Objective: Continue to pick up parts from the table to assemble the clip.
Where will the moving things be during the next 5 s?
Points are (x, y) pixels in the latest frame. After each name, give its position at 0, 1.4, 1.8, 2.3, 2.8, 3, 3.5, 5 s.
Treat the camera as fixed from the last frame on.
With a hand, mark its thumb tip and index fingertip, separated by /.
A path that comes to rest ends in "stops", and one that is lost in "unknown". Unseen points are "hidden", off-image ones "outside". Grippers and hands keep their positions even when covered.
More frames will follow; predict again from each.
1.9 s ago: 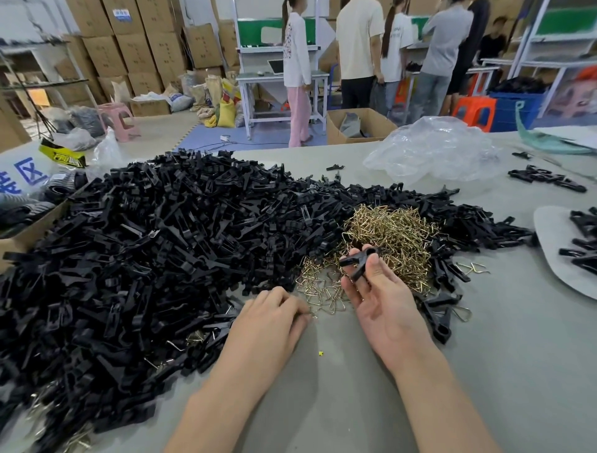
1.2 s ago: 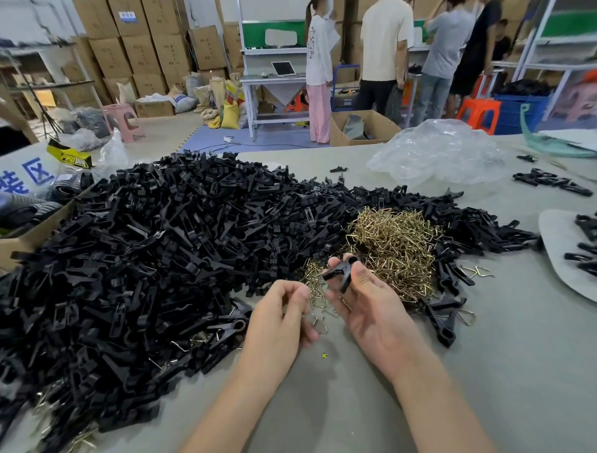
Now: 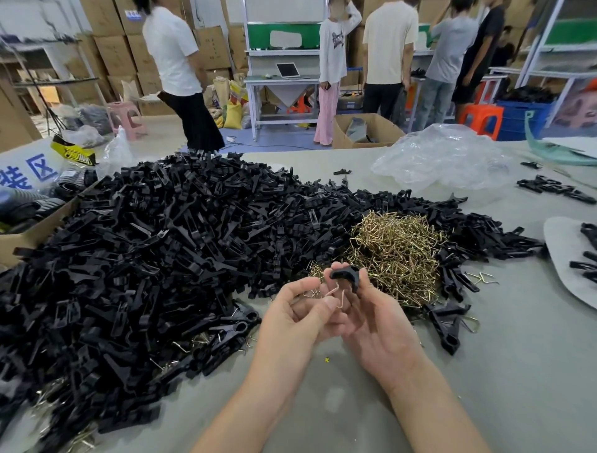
black plastic clip: (345, 276) (335, 286) (346, 300) (343, 302) (356, 306) (356, 308) (350, 309) (334, 288)
left hand: (333, 300)/(323, 284) (334, 300)/(327, 293) (336, 310)/(340, 284) (331, 311)/(337, 289) (358, 313)/(355, 298) (358, 316)/(355, 305) (346, 314)/(350, 307) (346, 301)/(338, 288)
right hand: (355, 268)/(328, 269) (338, 273)/(321, 266) (346, 277)/(341, 284) (346, 281)/(342, 284) (349, 287)/(355, 290) (351, 288)/(357, 291) (344, 288)/(346, 291) (350, 273)/(330, 271)

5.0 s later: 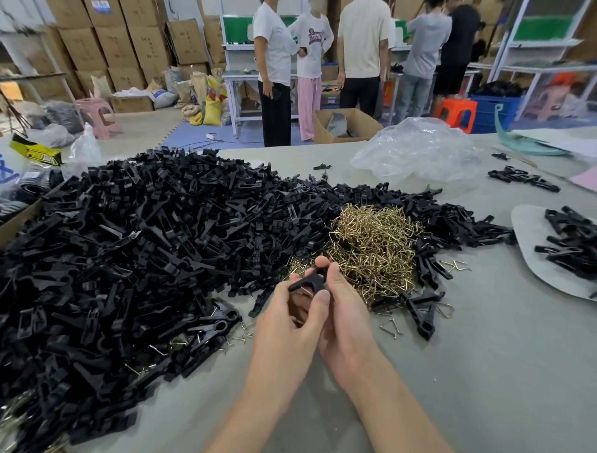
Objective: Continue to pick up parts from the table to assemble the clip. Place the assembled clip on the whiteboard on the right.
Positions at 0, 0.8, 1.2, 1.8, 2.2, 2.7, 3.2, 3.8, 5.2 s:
black plastic clip: (312, 281) (413, 281) outside hidden hidden hidden hidden hidden hidden
black plastic clip half: hidden hidden hidden hidden hidden hidden (283, 288) (291, 287) (303, 282)
black plastic clip half: hidden hidden hidden hidden hidden hidden hidden (249, 298) (215, 326)
left hand: (325, 294)/(317, 282) (425, 299)/(415, 280) outside (297, 308)/(286, 286) (260, 301)/(246, 298) (264, 284)/(254, 279) (278, 287)/(263, 253) (231, 266)/(246, 278) (237, 322)/(240, 307)
right hand: (329, 266)/(308, 265) (412, 283)/(413, 259) outside (364, 291)/(363, 258) (314, 280)/(300, 262) (294, 277)/(281, 266) (285, 275)/(269, 284) (285, 283)/(271, 285) (298, 274)/(286, 277)

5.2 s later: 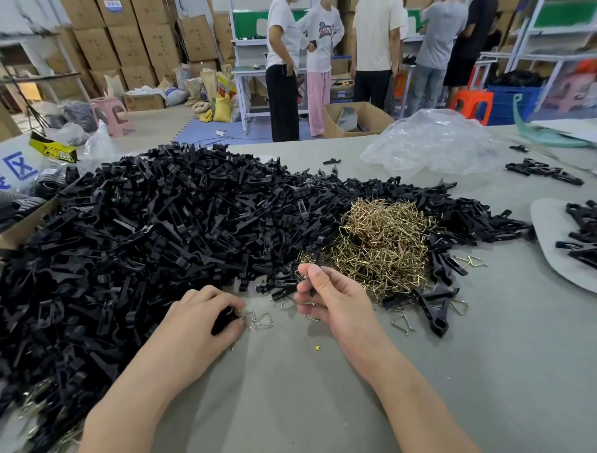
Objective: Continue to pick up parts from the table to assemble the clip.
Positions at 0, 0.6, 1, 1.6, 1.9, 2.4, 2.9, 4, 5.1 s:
black plastic clip half: (312, 277) (305, 280) (304, 281) (307, 276) (301, 274) (301, 273) (297, 291) (296, 281) (298, 280)
black plastic clip half: hidden (216, 303) (225, 302) (246, 286) (266, 285) (273, 286) (273, 284) (285, 279) (287, 276)
black plastic clip half: (225, 319) (261, 327) (261, 327) hidden hidden hidden hidden hidden hidden
left hand: (247, 316)/(250, 301) (216, 275)/(223, 252) (218, 283)/(238, 269) (263, 282)/(264, 275) (277, 287)/(275, 278) (279, 289)/(269, 267) (271, 288)/(276, 261) (283, 292)/(284, 276) (282, 287)/(286, 274)
right hand: (308, 269)/(295, 272) (301, 273)/(284, 276) (300, 274)/(283, 278) (304, 273)/(293, 258) (294, 286)/(289, 259) (296, 283)/(294, 256) (306, 283)/(283, 277) (299, 282)/(294, 257) (300, 280)/(294, 259)

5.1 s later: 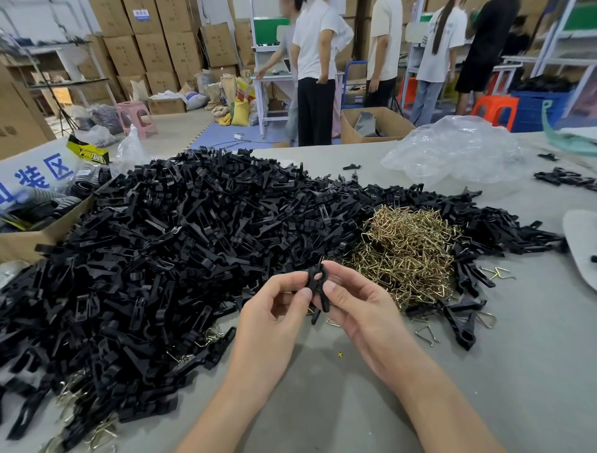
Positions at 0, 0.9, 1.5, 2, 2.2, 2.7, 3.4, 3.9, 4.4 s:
black plastic clip half: (323, 286) (325, 288) (443, 261) (428, 261) (405, 264) (398, 267) (369, 271) (363, 276) (360, 277)
black plastic clip half: (312, 281) (316, 294) (436, 255) (420, 255) (397, 259) (389, 261) (358, 266) (352, 271) (350, 271)
brass wire spring: hidden hidden hidden hidden (359, 257) (357, 263) (358, 291) (356, 288) (350, 288)
left hand: (307, 292)/(312, 279) (305, 294)/(318, 283) (389, 285)/(383, 254) (366, 264)/(367, 274) (358, 257)/(369, 248) (350, 264)/(356, 265) (356, 288)/(357, 298) (354, 286)/(358, 296) (351, 287)/(353, 299)
right hand: (326, 286)/(319, 264) (321, 290)/(307, 273) (452, 259)/(441, 251) (438, 257)/(428, 250) (412, 261)/(399, 250) (405, 262)/(391, 251) (374, 264)/(354, 251) (366, 270)/(346, 256) (363, 272)/(349, 252)

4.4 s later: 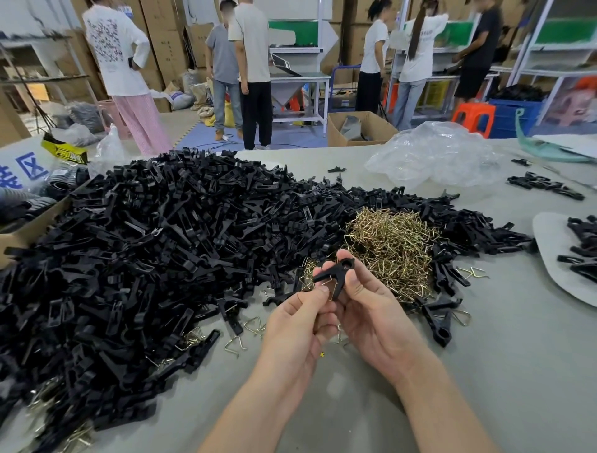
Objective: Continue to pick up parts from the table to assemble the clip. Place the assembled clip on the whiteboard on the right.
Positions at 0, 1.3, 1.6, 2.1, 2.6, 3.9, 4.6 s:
black plastic clip half: (340, 277) (350, 295) (355, 295) (338, 275) (468, 275) hidden hidden
black plastic clip half: (331, 272) (342, 295) (344, 294) (332, 277) (458, 273) hidden hidden
left hand: (331, 287)/(333, 300) (336, 308)/(339, 287) (346, 299)/(349, 282) (325, 277)/(330, 284) (450, 273)/(440, 269) (272, 282)/(256, 276) (279, 279)/(276, 265)
right hand: (343, 272)/(330, 253) (345, 276)/(337, 286) (351, 273)/(340, 278) (335, 276)/(326, 264) (450, 273)/(448, 262) (321, 279)/(312, 261) (325, 282)/(311, 266)

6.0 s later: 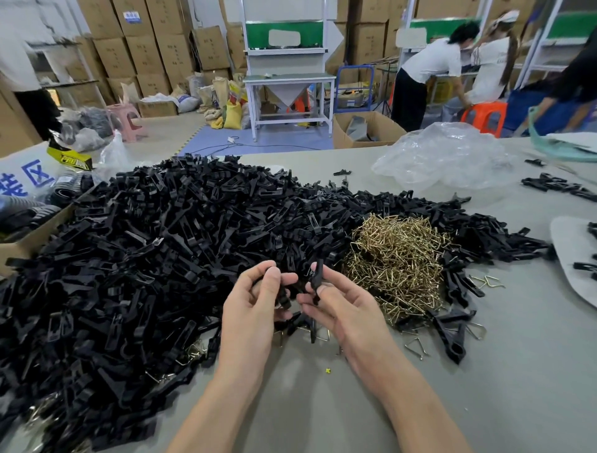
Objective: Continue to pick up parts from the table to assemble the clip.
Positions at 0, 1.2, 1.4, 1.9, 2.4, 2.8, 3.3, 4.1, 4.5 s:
black plastic clip half: (317, 278) (316, 280) (317, 278) (316, 277) (311, 278) (315, 295) (309, 284) (313, 280) (322, 282)
black plastic clip half: (281, 295) (302, 278) (303, 276) (306, 277) (304, 277) (301, 288) (303, 275) (310, 271) (317, 274)
left hand: (273, 270)/(278, 263) (302, 291)/(303, 272) (302, 289)/(308, 272) (305, 289)/(311, 273) (298, 288)/(304, 275) (296, 283)/(306, 282) (293, 281)/(302, 269) (302, 284)/(305, 261) (321, 301)/(314, 266)
right hand: (316, 287)/(309, 265) (313, 288)/(306, 268) (314, 288)/(309, 267) (313, 286)/(308, 267) (309, 290)/(306, 268) (299, 299)/(292, 275) (301, 296)/(310, 262) (315, 292)/(316, 261) (326, 280)/(323, 259)

